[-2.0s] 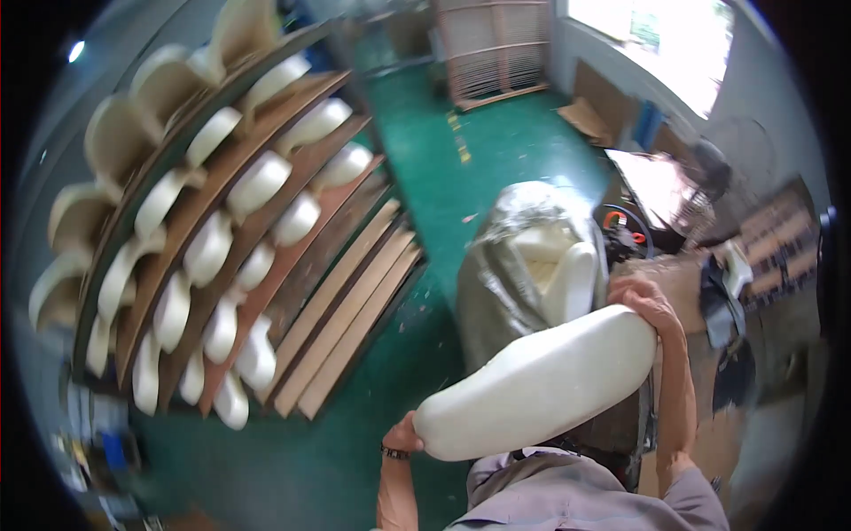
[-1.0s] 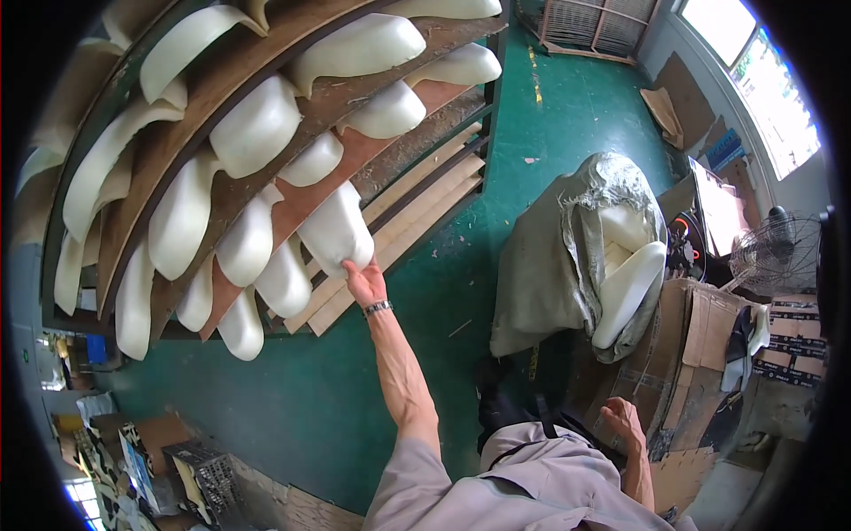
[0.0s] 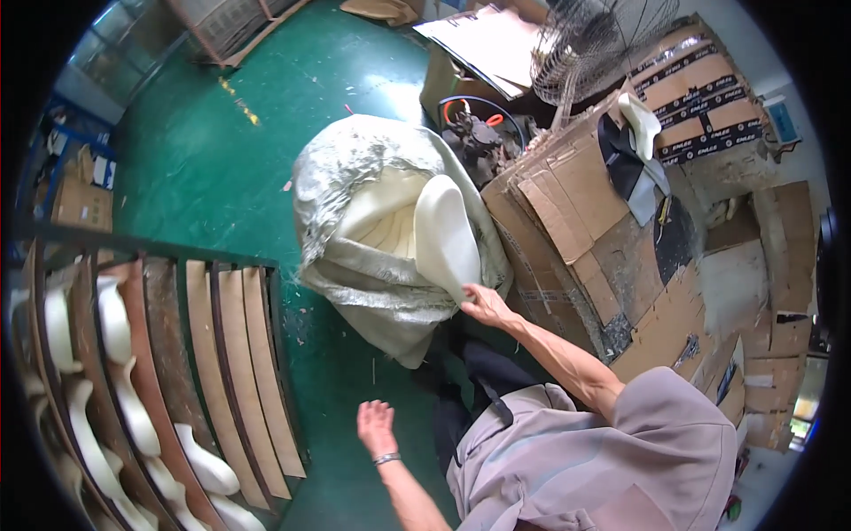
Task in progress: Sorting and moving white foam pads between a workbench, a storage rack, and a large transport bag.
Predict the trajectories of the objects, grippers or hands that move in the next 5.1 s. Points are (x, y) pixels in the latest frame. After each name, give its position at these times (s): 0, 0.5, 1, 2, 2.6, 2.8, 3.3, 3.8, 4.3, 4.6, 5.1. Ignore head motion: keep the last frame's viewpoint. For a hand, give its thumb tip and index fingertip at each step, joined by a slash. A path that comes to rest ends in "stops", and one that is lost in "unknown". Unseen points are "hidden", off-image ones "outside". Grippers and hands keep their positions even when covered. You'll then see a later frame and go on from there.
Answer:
white foam seat pad: (445, 239) (433, 236) (483, 221) (651, 222) stops
stack of white foam pads: (382, 215) (382, 215) (382, 215) (382, 215) (382, 215) (382, 215) (382, 215) (358, 218) (440, 226) (474, 250) (548, 323)
large woven sack: (392, 236) (392, 236) (392, 236) (392, 236) (345, 201) (384, 219) (387, 233) (364, 216) stops
left hand: (367, 410)/(365, 402) (437, 256)/(408, 238) (465, 208)/(437, 189) (387, 240)/(385, 234) (254, 134)/(265, 146) (332, 147)/(316, 134) (337, 164)/(330, 150) (330, 180)/(328, 181) (438, 225)/(437, 209) (472, 258)/(472, 245) (573, 385)/(582, 373)
right hand: (464, 306)/(466, 287) (459, 265)/(464, 247) (510, 277)/(510, 258) (410, 189)/(400, 204) (378, 59)/(373, 63) (404, 98)/(399, 96) (371, 278)/(371, 275) (399, 222)/(374, 222) (475, 243)/(443, 243) (509, 281)/(474, 286) (575, 367)/(543, 360)

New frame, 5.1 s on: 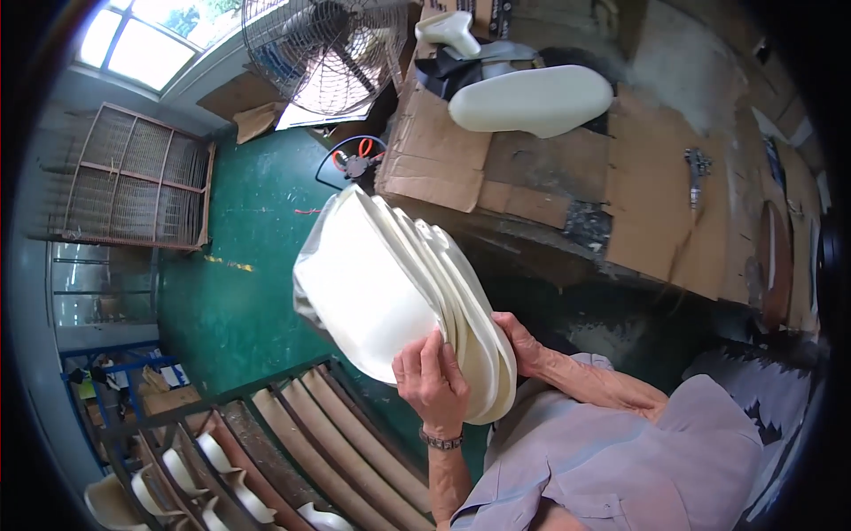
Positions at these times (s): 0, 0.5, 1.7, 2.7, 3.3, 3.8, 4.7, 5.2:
stack of white foam pads: (406, 303) (655, 247) (682, 210) (716, 166) (687, 168) (687, 163) (704, 179) (702, 180)
metal spray gun: (695, 170) (695, 170) (695, 170) (695, 170) (690, 168) (689, 176) (782, 295) (766, 329)
left hand: (442, 347)/(437, 333) (650, 425)/(638, 400) (597, 231)/(587, 217) (668, 116)/(667, 127) (656, 211)/(629, 193) (655, 196)/(629, 184) (677, 213)/(652, 196) (504, 114)/(492, 130)
right hand: (494, 313)/(463, 324) (667, 338)/(623, 295) (706, 231)/(705, 177) (719, 184)/(731, 182) (686, 193)/(686, 191) (689, 203)/(693, 201) (778, 298)/(778, 295) (760, 340)/(763, 327)

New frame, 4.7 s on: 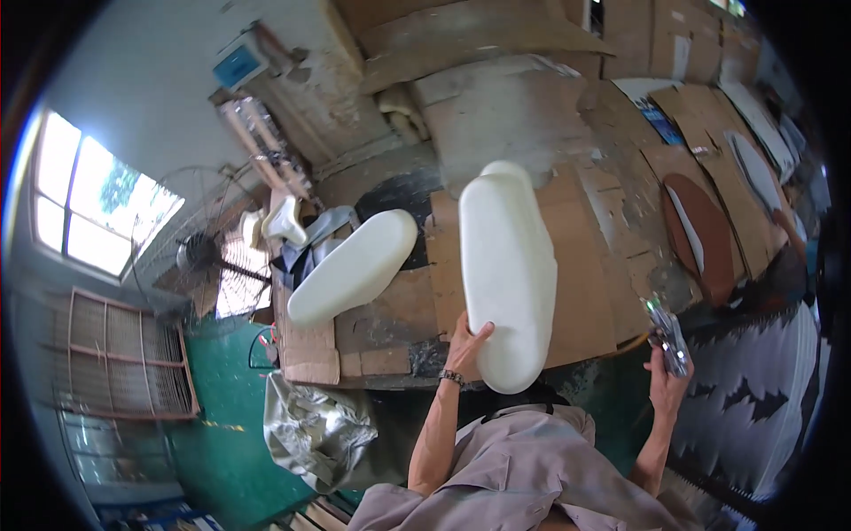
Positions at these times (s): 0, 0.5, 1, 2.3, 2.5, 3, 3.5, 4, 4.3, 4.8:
white foam seat pad: (354, 267) (352, 268) (350, 301) (525, 278) (527, 282) (521, 281) (524, 284) stops
metal spray gun: (668, 339) (632, 405) (621, 401) (591, 359) (620, 392) (588, 482) (603, 510) (614, 515) (603, 522) (600, 530)
left hand: (494, 324)/(477, 309) (335, 294)/(340, 302) (276, 289)/(277, 275) (518, 338)/(501, 314) (517, 333)/(504, 313) (512, 322)/(503, 307) (511, 322)/(502, 308) (510, 365)/(503, 359) (513, 382)/(508, 374) (504, 380)/(506, 373)
right hand: (659, 348)/(661, 341) (629, 418)/(631, 401) (623, 416)/(623, 408) (588, 377)/(591, 371) (607, 404)/(620, 380) (575, 489)/(612, 457) (586, 516)/(620, 486) (597, 519)/(631, 488) (595, 522)/(625, 495) outside/(612, 509)

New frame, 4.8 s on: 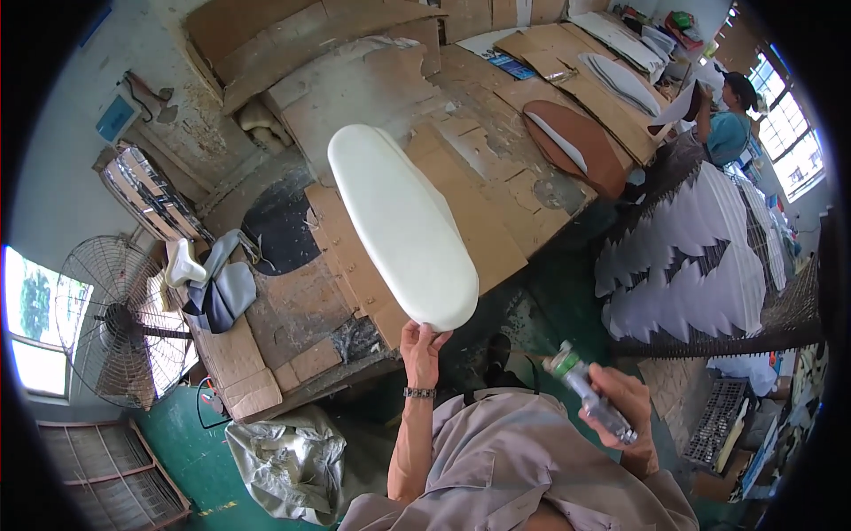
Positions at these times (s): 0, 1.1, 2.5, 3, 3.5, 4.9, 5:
white foam seat pad: (403, 227) (405, 234) (398, 238) (258, 298) (201, 316) (209, 273) (209, 273)
metal spray gun: (589, 392) (613, 427) (621, 351) (557, 340) (526, 342) (470, 326) (489, 317)
left hand: (423, 323)/(423, 317) (420, 336)/(420, 321) (428, 328)/(417, 307) (338, 359)/(318, 342) (230, 333)/(230, 330) (314, 298)/(310, 293) (371, 299)/(363, 291)
right hand: (580, 411)/(588, 370) (610, 437)/(611, 408) (614, 368)/(621, 324) (555, 356)/(554, 315) (528, 352)/(521, 316) (476, 344)/(458, 313) (493, 335)/(476, 303)

